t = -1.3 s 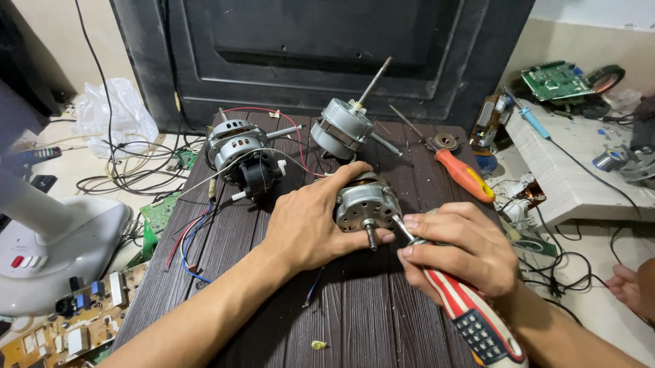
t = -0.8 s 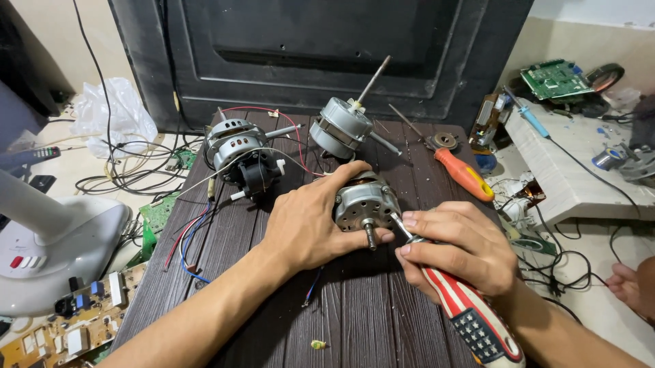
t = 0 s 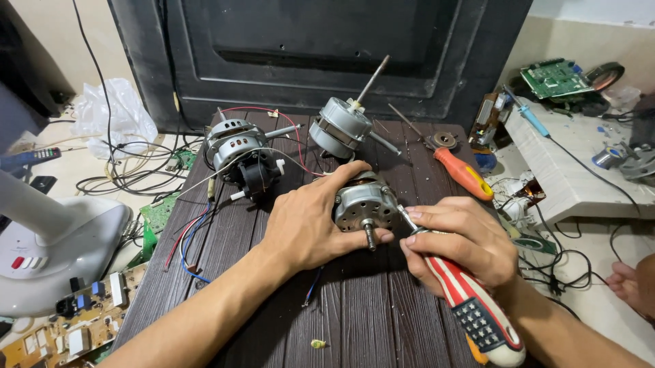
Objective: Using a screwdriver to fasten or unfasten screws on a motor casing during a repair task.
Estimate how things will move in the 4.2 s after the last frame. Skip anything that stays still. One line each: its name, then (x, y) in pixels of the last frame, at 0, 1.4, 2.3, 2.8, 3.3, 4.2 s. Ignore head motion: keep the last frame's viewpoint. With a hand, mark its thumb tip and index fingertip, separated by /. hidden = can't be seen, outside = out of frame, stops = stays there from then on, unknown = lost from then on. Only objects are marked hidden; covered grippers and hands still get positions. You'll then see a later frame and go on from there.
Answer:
right hand: (404, 247)/(410, 240) (400, 248)/(405, 241) (400, 252)/(406, 246) (398, 253)/(400, 245) stops

